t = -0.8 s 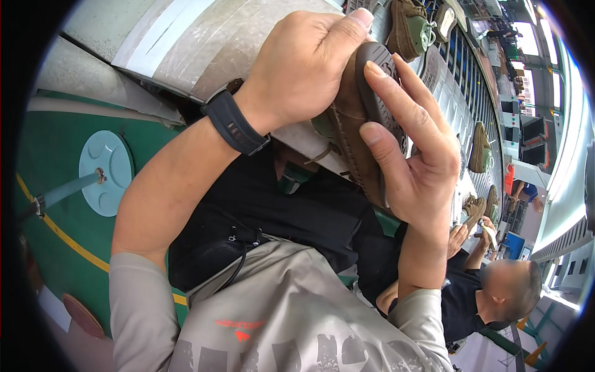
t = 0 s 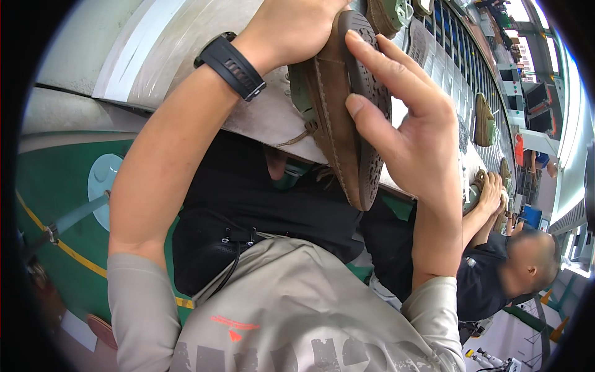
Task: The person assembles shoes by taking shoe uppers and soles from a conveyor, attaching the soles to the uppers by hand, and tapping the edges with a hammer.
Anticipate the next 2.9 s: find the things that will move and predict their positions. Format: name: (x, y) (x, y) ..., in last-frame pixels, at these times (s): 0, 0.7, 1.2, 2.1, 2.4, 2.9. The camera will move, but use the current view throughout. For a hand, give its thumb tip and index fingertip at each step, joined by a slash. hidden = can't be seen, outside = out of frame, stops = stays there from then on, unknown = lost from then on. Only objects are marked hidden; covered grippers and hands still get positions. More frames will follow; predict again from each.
brown and green shoe upper: (331, 107) (340, 115) (342, 111) (346, 112) (345, 114) (348, 126)
dark brown rubber sole: (369, 93) (375, 120) (377, 111) (378, 112) (378, 114) (378, 127)
left hand: outside/(346, 29) outside/(357, 29) outside/(353, 28) outside/(355, 29) outside/(360, 29) (410, 40)/(372, 40)
right hand: (366, 99)/(358, 41) (360, 78)/(386, 82) (365, 51)/(386, 80) (364, 65)/(385, 80) (361, 71)/(386, 86) (372, 67)/(376, 80)

